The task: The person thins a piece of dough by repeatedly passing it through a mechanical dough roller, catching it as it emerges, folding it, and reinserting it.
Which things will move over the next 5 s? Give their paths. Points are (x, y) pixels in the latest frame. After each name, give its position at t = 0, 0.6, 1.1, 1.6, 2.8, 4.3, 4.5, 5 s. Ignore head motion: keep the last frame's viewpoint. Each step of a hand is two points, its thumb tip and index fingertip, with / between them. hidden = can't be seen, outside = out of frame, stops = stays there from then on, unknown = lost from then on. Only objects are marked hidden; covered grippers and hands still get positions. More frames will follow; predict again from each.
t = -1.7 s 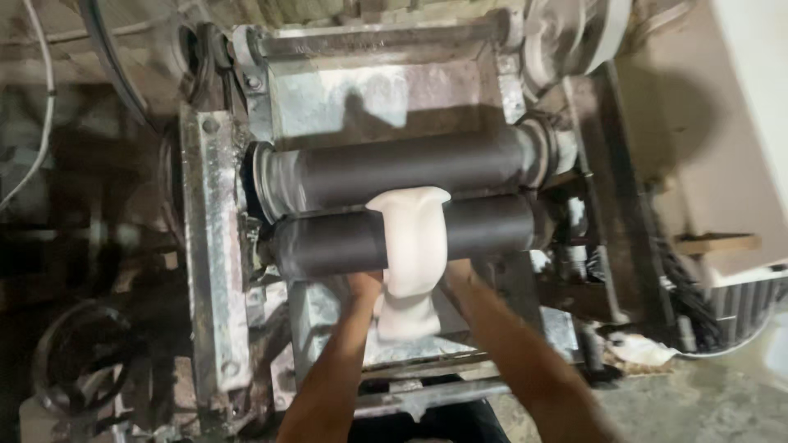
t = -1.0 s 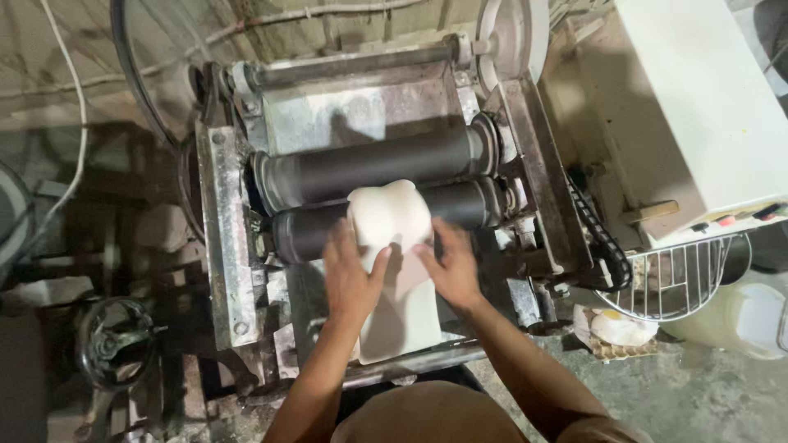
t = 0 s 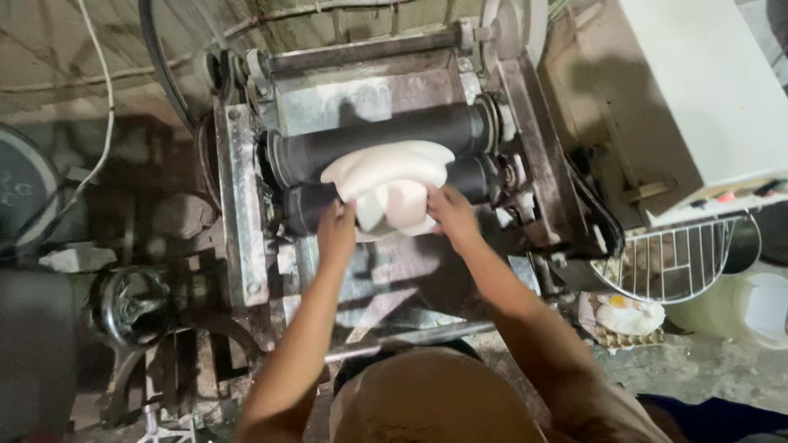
white piece of dough: (390, 187) (388, 220) (397, 234) (396, 219) (397, 231) (396, 218) (386, 225) (403, 232)
left hand: (350, 205)/(337, 202) (359, 241)/(365, 229) (394, 239)/(383, 227) (381, 245)/(375, 235) (375, 226)/(367, 230) (343, 255)/(345, 248) (359, 241)/(355, 232) (400, 238)/(391, 230)
right hand: (435, 191)/(432, 200) (416, 215)/(406, 211) (404, 221)/(396, 226) (409, 226)/(402, 236) (420, 222)/(411, 220) (447, 230)/(434, 222) (417, 216)/(409, 215) (402, 227)/(395, 226)

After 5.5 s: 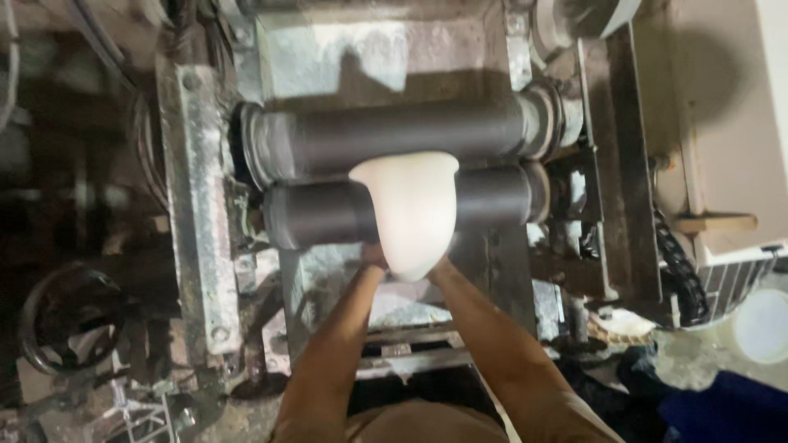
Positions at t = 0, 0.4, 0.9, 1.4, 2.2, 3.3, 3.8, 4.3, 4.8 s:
white piece of dough: (411, 210) (410, 238) (422, 166) (412, 265) (418, 178) (397, 215) (422, 215) (412, 242) (416, 206)
left hand: (401, 229)/(392, 217) (379, 292)/(381, 275) (371, 206)/(372, 214) (379, 256)/(345, 225) (390, 189)/(380, 197) (390, 215)/(385, 205) (407, 221)/(404, 218) (382, 293)/(407, 304) (399, 213)/(395, 208)
right hand: (410, 226)/(402, 222) (449, 278)/(425, 273) (446, 200)/(437, 199) (454, 263)/(463, 233) (448, 184)/(457, 196) (406, 210)/(399, 220) (417, 215)/(404, 219) (459, 285)/(424, 289) (423, 253)/(425, 239)

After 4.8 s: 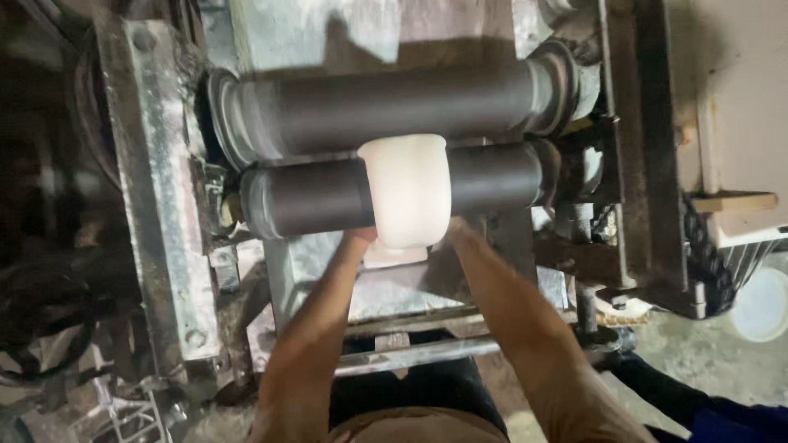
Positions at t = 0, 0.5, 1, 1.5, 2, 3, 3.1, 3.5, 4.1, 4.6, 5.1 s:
white piece of dough: (406, 194) (411, 250) (398, 177) (397, 166) (407, 180) (401, 188) (398, 187) (396, 252) (404, 216) (405, 177) (395, 185)
left hand: (388, 203)/(385, 198) (376, 244)/(347, 214) (397, 251)/(385, 214) (346, 162)/(349, 167) (339, 223)/(342, 209) (376, 202)/(380, 196) (370, 229)/(378, 223) (357, 268)/(359, 267) (368, 232)/(371, 232) (381, 256)/(346, 222) (357, 193)/(351, 207)
right hand: (415, 244)/(417, 229) (463, 239)/(482, 204) (420, 248)/(419, 205) (457, 160)/(448, 169) (438, 211)/(429, 212) (422, 204)/(404, 208) (428, 224)/(408, 227) (445, 240)/(425, 241) (451, 225)/(424, 219) (442, 273)/(460, 216) (437, 208)/(436, 206)

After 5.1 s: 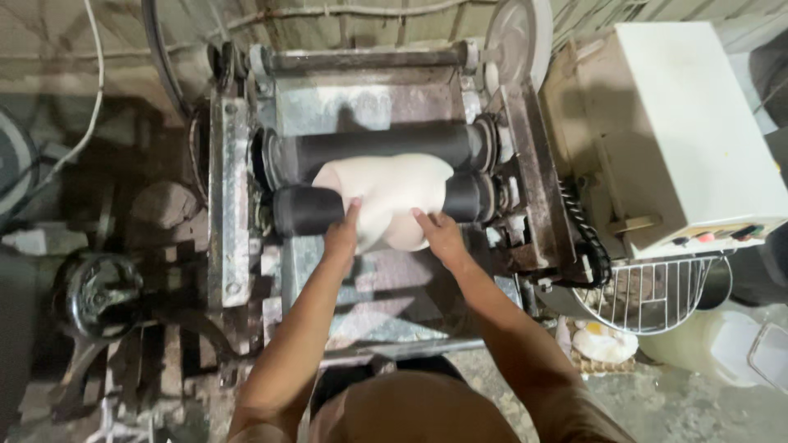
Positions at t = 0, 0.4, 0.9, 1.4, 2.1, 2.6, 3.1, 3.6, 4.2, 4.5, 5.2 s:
white piece of dough: (385, 199) (393, 213) (390, 221) (397, 230) (396, 240) (399, 212) (391, 200) (387, 195) (389, 217) (389, 216) (392, 222)
left hand: (356, 204)/(352, 221) (333, 286)/(341, 290) (364, 223)/(364, 217) (375, 230)/(377, 230) (370, 272)/(379, 267) (363, 237)/(371, 243) (365, 248)/(332, 233) (372, 216)/(359, 231) (338, 289)/(345, 294) (353, 221)/(362, 218) (387, 229)/(386, 227)
right hand: (416, 213)/(417, 217) (458, 255)/(452, 251) (407, 213)/(404, 208) (390, 221)/(385, 219) (429, 239)/(407, 243) (425, 227)/(415, 228) (436, 246)/(456, 226) (416, 222)/(418, 225) (450, 246)/(444, 245) (412, 206)/(403, 205) (392, 224)/(385, 223)

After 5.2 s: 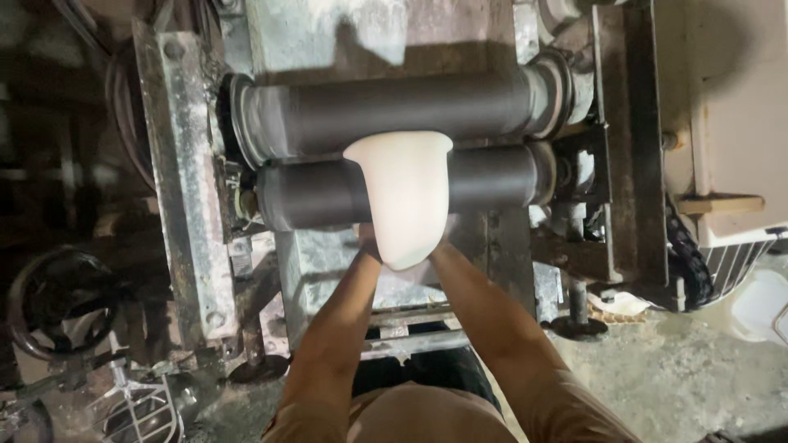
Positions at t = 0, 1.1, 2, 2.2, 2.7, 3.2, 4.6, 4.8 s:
white piece of dough: (404, 197) (389, 214) (396, 192) (403, 195) (399, 184) (399, 197) (403, 178) (394, 210)
left hand: (398, 206)/(396, 200) (355, 251)/(371, 254) (384, 244)/(376, 229) (380, 225)/(374, 228) (340, 236)/(346, 228) (359, 219)/(361, 207) (365, 209)/(361, 192) (361, 230)/(369, 229)
right hand: (404, 201)/(395, 197) (440, 243)/(409, 247) (425, 249)/(419, 231) (437, 227)/(432, 226) (463, 220)/(450, 210) (419, 209)/(417, 199) (435, 219)/(420, 216) (446, 230)/(416, 231)

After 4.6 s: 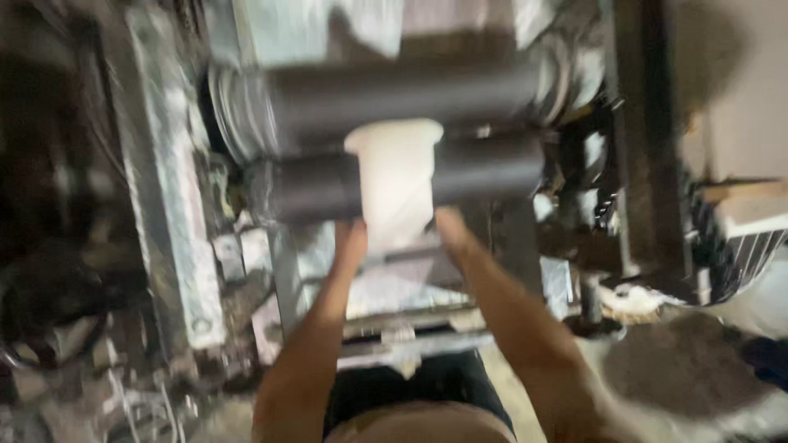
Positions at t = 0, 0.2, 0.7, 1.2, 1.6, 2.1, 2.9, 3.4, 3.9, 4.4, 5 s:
white piece of dough: (396, 182) (389, 213) (397, 190) (390, 191) (379, 183) (384, 204) (392, 194) (402, 230) (389, 211) (401, 214) (405, 187)
left hand: (361, 214)/(356, 198) (357, 235)/(366, 233) (378, 262)/(352, 236) (373, 214)/(353, 205) (334, 279)/(340, 279) (359, 207)/(367, 201) (376, 209)/(381, 207) (374, 237)/(368, 230) (365, 243)/(374, 250) (371, 273)/(333, 247) (382, 202)/(369, 211)
right hand: (430, 221)/(416, 219) (439, 230)/(411, 233) (438, 257)/(447, 213) (426, 204)/(424, 212) (464, 256)/(452, 253) (412, 200)/(401, 191) (418, 203)/(405, 198) (428, 239)/(417, 232) (427, 221)/(411, 226) (457, 269)/(479, 228) (423, 213)/(424, 209)

